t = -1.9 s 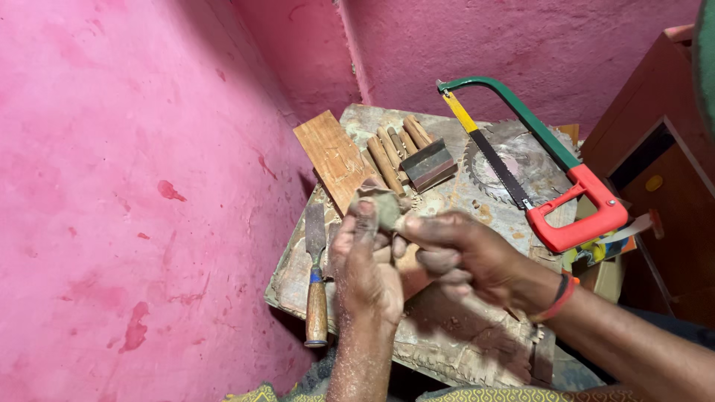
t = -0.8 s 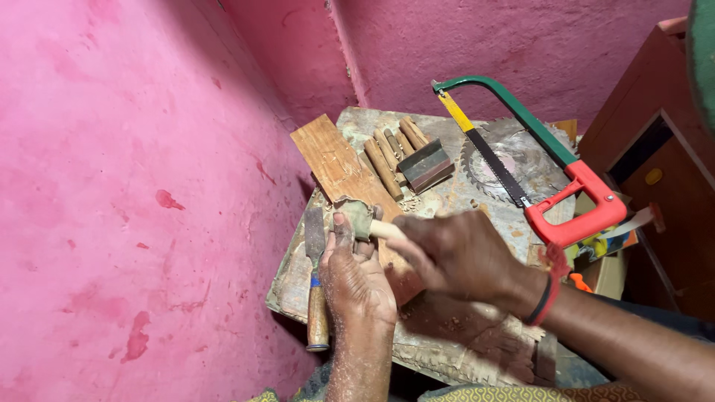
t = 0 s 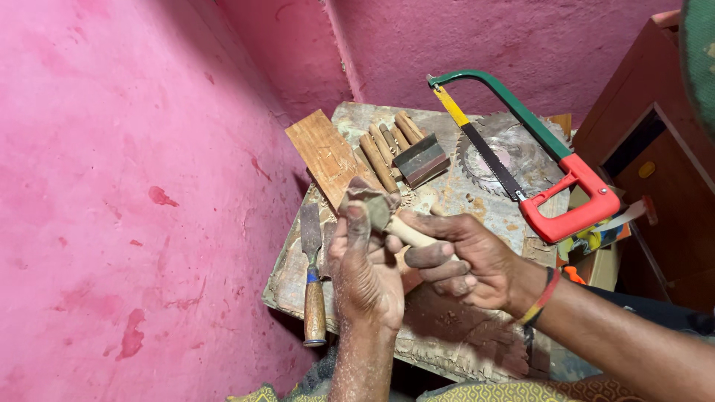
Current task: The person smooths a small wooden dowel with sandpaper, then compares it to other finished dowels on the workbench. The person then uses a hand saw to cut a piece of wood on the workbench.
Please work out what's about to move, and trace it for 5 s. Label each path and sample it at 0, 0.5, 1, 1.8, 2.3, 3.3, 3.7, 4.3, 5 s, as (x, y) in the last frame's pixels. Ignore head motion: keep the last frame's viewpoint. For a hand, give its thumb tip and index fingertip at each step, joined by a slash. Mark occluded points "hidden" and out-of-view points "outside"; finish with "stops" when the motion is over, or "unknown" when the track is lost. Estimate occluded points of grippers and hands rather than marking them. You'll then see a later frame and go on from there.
pale wooden dowel with notched end: (413, 237) (379, 234) (380, 231) (383, 215) (380, 208) (361, 258) (354, 257) (362, 258) (361, 253)
small green-backed sandpaper piece: (370, 205) (332, 209) (348, 207) (376, 197) (373, 228) (333, 257) (329, 257) (341, 261) (345, 256)
left hand: (354, 212)/(366, 195) (318, 210)/(327, 204) (335, 209)/(341, 198) (350, 212)/(356, 198) (363, 222)/(356, 198) (279, 225)/(315, 243) (261, 233)/(315, 246) (275, 232)/(319, 251) (274, 245)/(326, 246)
right hand: (394, 226)/(407, 260) (397, 263)/(386, 227) (399, 245)/(399, 229) (407, 242)/(400, 217) (399, 239)/(391, 212) (386, 279)/(402, 270) (387, 266)/(397, 297) (395, 247)/(404, 255) (375, 269)/(395, 261)

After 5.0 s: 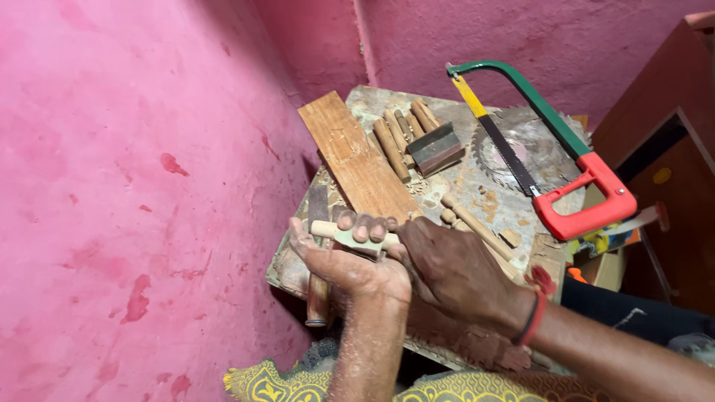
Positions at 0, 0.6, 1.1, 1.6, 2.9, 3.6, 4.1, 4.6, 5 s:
pale wooden dowel with notched end: (378, 239) (375, 235) (371, 245) (373, 244) (364, 226) (420, 234) (388, 259) stops
small green-backed sandpaper piece: (360, 241) (357, 237) (359, 245) (356, 242) (363, 225) (431, 195) (440, 173) (377, 264) (389, 208)
left hand: (289, 224)/(342, 229) (297, 216)/(343, 225) (304, 228)/(342, 233) (309, 222)/(339, 230) (301, 219)/(348, 210) (371, 195)/(400, 199) (370, 196)/(409, 188) (374, 207)/(401, 185) (364, 201)/(388, 189)
right hand: (391, 256)/(411, 249) (396, 253)/(413, 252) (399, 259)/(397, 245) (403, 255)/(413, 251) (404, 260)/(398, 245) (454, 184)/(450, 193) (448, 196)/(433, 174) (402, 283)/(367, 246) (416, 248)/(379, 211)

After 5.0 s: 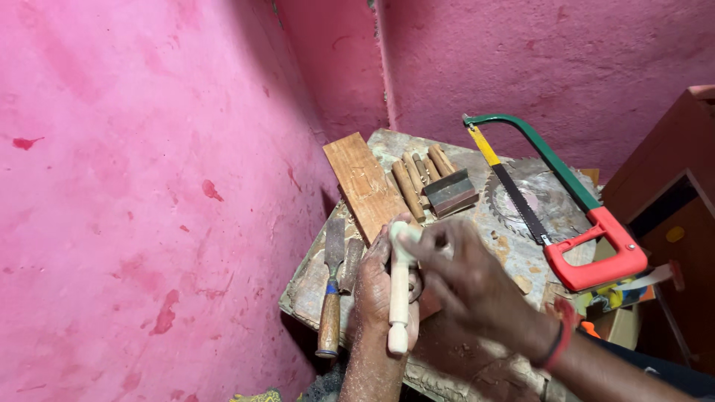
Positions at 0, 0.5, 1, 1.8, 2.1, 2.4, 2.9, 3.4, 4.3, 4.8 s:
pale wooden dowel with notched end: (399, 289) (394, 286) (397, 290) (414, 289) (418, 284) (424, 259) (417, 260) (419, 258) (413, 245) (412, 254)
small green-backed sandpaper piece: (406, 239) (394, 284) (399, 257) (439, 221) (447, 221) (456, 207) (438, 219) (476, 214) (422, 242) (418, 254)
left hand: (381, 233)/(403, 222) (383, 227)/(406, 212) (382, 241)/(405, 229) (419, 248)/(431, 249) (423, 247)/(432, 247) (422, 249)/(431, 238) (405, 252)/(418, 238) (403, 254)/(425, 243) (381, 248)/(410, 233) (386, 250)/(411, 239)
right hand: (429, 278)/(397, 241) (415, 304)/(384, 266) (418, 292)/(390, 257) (437, 236)/(424, 219) (445, 230)/(436, 231) (471, 211)/(463, 223) (446, 252)/(441, 232) (471, 222)/(470, 217) (445, 263)/(414, 227) (437, 259)/(410, 225)

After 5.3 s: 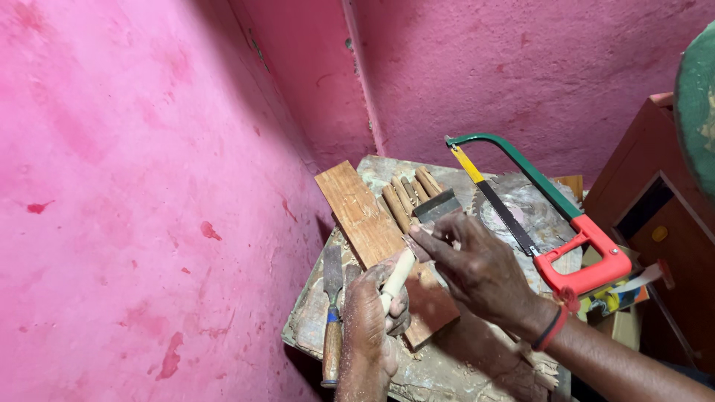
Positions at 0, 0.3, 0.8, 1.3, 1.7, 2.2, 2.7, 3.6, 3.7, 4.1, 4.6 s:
small green-backed sandpaper piece: (420, 242) (419, 244) (410, 260) (409, 271) (407, 269) (409, 270) (412, 249) (417, 247) (422, 241) (407, 267) (425, 236)
left hand: (384, 270)/(405, 261) (379, 269)/(400, 261) (376, 270)/(396, 265) (377, 268)/(393, 272) (378, 267)/(400, 258) (377, 268)/(399, 253) (376, 271)/(396, 249) (380, 264)/(400, 269) (382, 267)/(401, 265) (380, 267)/(400, 266) (384, 262)/(403, 261)
right hand: (438, 265)/(409, 238) (439, 269)/(411, 242) (429, 275)/(405, 252) (430, 271)/(400, 249) (432, 273)/(403, 255) (433, 272)/(399, 254) (442, 262)/(401, 247) (423, 266)/(404, 247) (437, 250)/(408, 234) (435, 264)/(402, 243) (449, 261)/(416, 231)

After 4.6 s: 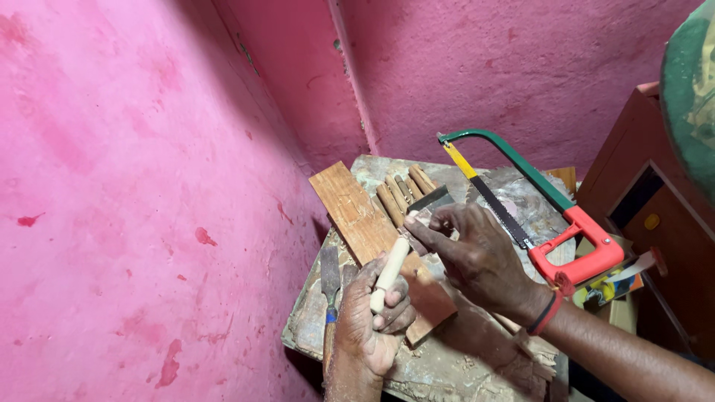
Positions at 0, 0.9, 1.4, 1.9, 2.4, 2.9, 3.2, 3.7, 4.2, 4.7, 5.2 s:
small green-backed sandpaper piece: (418, 234) (408, 243) (404, 264) (422, 233) (417, 243) (411, 253) (413, 248) (408, 252) (397, 286) (418, 241) (415, 245)
left hand: (379, 262)/(397, 260) (377, 262)/(395, 271) (377, 261)/(392, 272) (380, 268)/(398, 271) (385, 262)/(402, 272) (383, 263)/(402, 262) (382, 265)/(399, 261) (380, 263)/(396, 255) (376, 264)/(392, 247) (382, 265)/(403, 250) (383, 270)/(403, 262)
right hand: (443, 259)/(409, 230) (416, 258)/(399, 244) (425, 260)/(397, 245) (442, 258)/(412, 225) (433, 257)/(413, 237) (440, 266)/(402, 245) (437, 259)/(401, 244) (435, 262)/(396, 250) (418, 288)/(389, 268) (434, 247)/(403, 231) (428, 254)/(402, 240)

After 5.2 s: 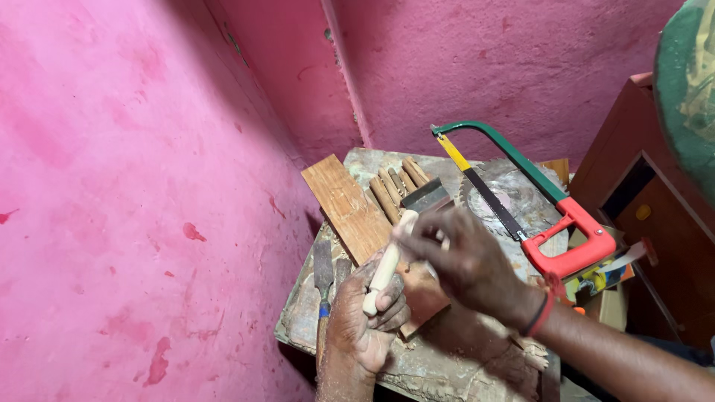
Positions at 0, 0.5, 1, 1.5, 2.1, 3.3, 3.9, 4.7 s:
pale wooden dowel with notched end: (389, 262) (380, 260) (393, 259) (388, 268) (383, 282) (417, 275) (471, 238) (468, 252)
small green-backed sandpaper piece: (404, 240) (460, 223) (459, 239) stops
left hand: (374, 266)/(394, 257) (369, 249)/(397, 249) (395, 263)/(395, 261) (359, 241)/(376, 239) (299, 251)/(303, 243) (373, 256)/(398, 240) (381, 241)/(409, 237) (374, 240)/(404, 240)
right hand: (419, 249)/(392, 236) (455, 226)/(450, 220) (451, 210)/(443, 189) (404, 277)/(398, 302) (397, 286)/(400, 320) (430, 270)/(401, 281) (460, 232)/(478, 248) (457, 251)/(466, 239)

